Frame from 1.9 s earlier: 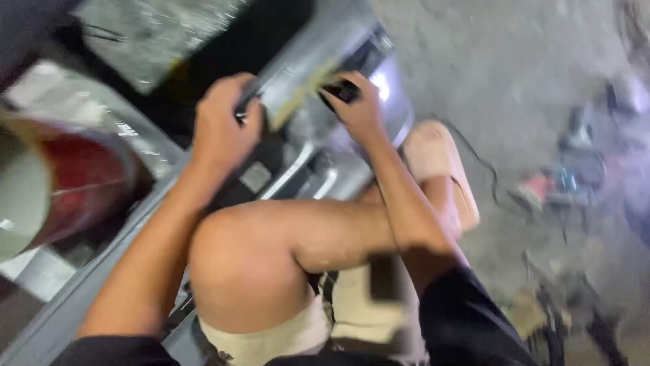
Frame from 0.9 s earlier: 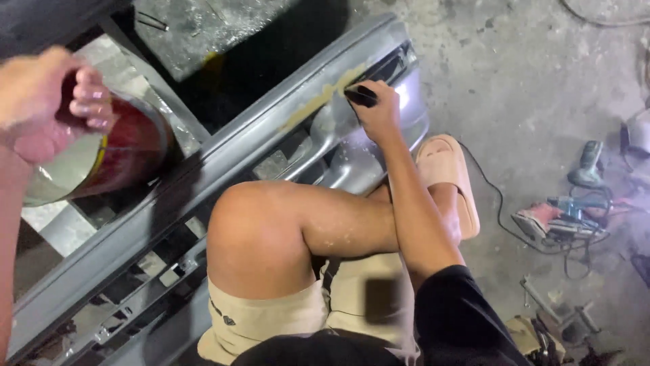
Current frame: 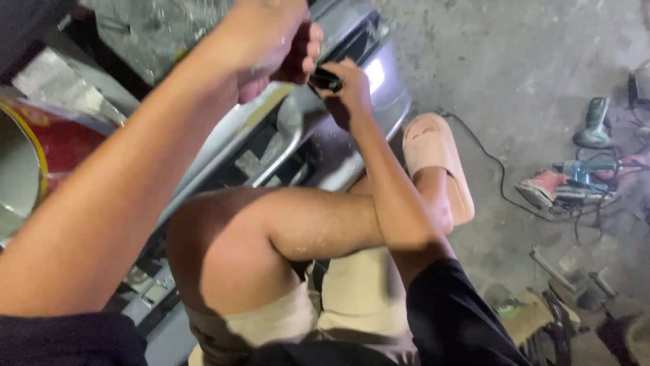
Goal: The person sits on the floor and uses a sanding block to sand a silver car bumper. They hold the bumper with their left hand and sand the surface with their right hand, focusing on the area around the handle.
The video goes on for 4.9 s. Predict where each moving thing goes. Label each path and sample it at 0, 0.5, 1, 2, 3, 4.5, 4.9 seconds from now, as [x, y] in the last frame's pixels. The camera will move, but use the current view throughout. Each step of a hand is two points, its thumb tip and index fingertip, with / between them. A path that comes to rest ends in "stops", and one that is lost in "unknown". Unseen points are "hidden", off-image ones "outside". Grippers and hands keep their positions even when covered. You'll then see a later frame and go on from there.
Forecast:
dark sandpaper sanding block: [325, 79] [324, 85] [325, 86] [328, 81] [365, 57] [333, 73] [370, 60]
left hand: [303, 17]/[312, 39] [303, 30]/[308, 54] [290, 126]/[265, 50] [289, 118]/[266, 52] [287, 120]/[264, 54] [289, 116]/[267, 52] [284, 112]/[268, 48]
right hand: [325, 88]/[315, 80] [319, 93]/[316, 74] [324, 88]/[312, 80] [311, 79]/[311, 75] [345, 57]/[335, 61] [320, 69]/[334, 92] [354, 62]/[351, 75]

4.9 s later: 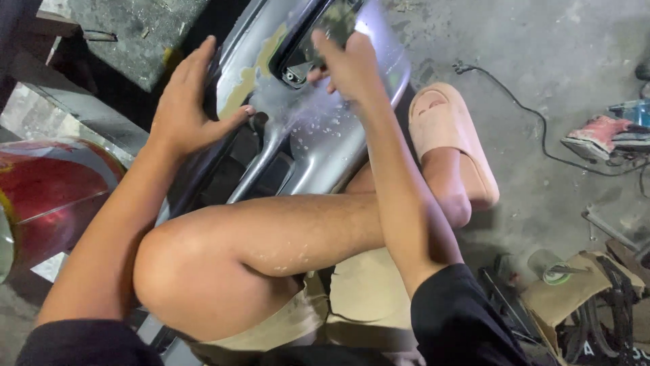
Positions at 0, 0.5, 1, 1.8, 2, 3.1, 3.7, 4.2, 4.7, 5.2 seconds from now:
dark sandpaper sanding block: [336, 28] [365, 19] [349, 23] [313, 33] [315, 28] [292, 63] [310, 34] [310, 32] [319, 19] [290, 66]
left hand: [247, 110]/[211, 39] [214, 45]/[257, 41] [255, 67]/[253, 83] [220, 90]/[207, 63] [221, 90]/[206, 67] stops
right hand: [316, 34]/[319, 51] outside [347, 0]/outside [303, 37]/[305, 21] [300, 35]/[300, 26] [299, 69]/[279, 59] [298, 37]/[291, 28] [288, 29]/[297, 25] [297, 24]/[305, 21] [283, 68]/[273, 66]

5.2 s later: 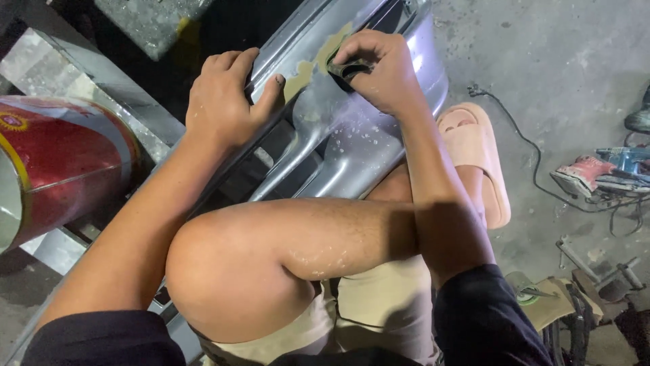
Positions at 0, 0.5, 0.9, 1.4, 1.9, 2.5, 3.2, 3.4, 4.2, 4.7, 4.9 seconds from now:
dark sandpaper sanding block: [351, 67] [374, 60] [343, 86] [304, 100] [275, 98] [268, 87] [292, 91] [303, 92] [328, 100] [328, 86] [330, 83]
left hand: [276, 79]/[257, 53] [276, 80]/[257, 53] [276, 81]/[254, 43] [305, 137]/[287, 61] [256, 117]/[279, 62] [250, 110]/[261, 33] [279, 97]/[279, 86] [276, 99]/[281, 93] [292, 103]/[288, 49] [279, 95]/[284, 56] [277, 93]/[282, 60]
right hand: [342, 68]/[335, 65] [364, 63]/[365, 56] [329, 102]/[332, 75] [297, 96]/[295, 58] [280, 101]/[279, 91] [285, 72]/[283, 79] [293, 102]/[289, 84] [301, 75]/[308, 70] [335, 125]/[315, 103] [329, 102]/[324, 69] [326, 105]/[321, 78]

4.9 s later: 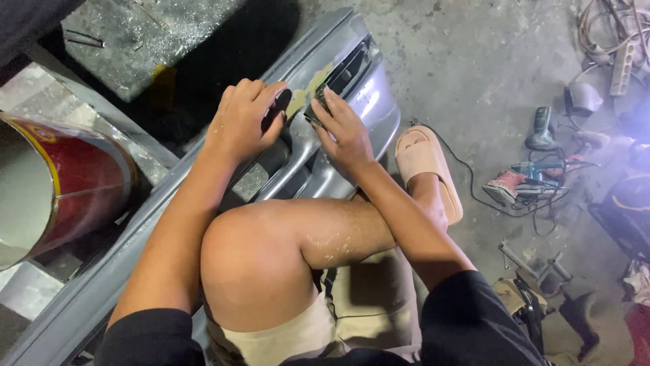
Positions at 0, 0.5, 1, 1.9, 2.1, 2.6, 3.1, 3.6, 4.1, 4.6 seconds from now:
dark sandpaper sanding block: [319, 106] [324, 102] [306, 117] [307, 109] [305, 109] [318, 94] [313, 101] [306, 104] [327, 87] [315, 105]
right hand: [315, 124]/[313, 101] [319, 118]/[321, 94] [309, 136]/[300, 117] [310, 125]/[303, 106] [303, 129]/[299, 107] [317, 100]/[307, 105] [313, 119]/[299, 109] [314, 121]/[293, 118] [325, 107]/[318, 86] [317, 125]/[303, 109]

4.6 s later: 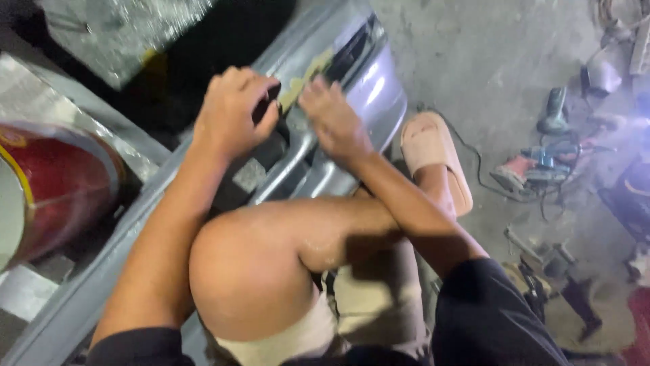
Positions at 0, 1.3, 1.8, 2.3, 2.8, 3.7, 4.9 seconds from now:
dark sandpaper sanding block: [315, 94] [330, 77] [383, 75] [367, 81] [366, 81] [322, 87] [319, 84]
left hand: [274, 105]/[277, 84] [276, 100]/[278, 80] [283, 111]/[287, 86] [309, 86]/[284, 28] [311, 74]/[287, 26] [271, 95]/[258, 60] [283, 96]/[257, 63]
right hand: [317, 116]/[301, 98] [332, 97]/[321, 75] [407, 66]/[404, 57] [384, 64]/[378, 57] [374, 65]/[375, 55] [330, 106]/[316, 86] [328, 100]/[317, 80]

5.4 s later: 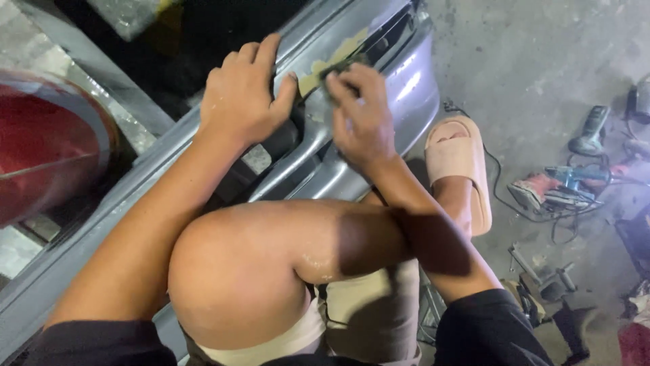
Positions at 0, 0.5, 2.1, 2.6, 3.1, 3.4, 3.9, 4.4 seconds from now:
dark sandpaper sanding block: [339, 72] [354, 65] [340, 72] [342, 74] [336, 92] [338, 77] [336, 74] [327, 85]
right hand: [344, 100]/[332, 75] [361, 80]/[349, 59] [345, 90]/[333, 81] [331, 93]/[330, 89] [341, 88]/[341, 93] [341, 99]/[327, 85] [348, 90]/[337, 71] [334, 101]/[321, 83]

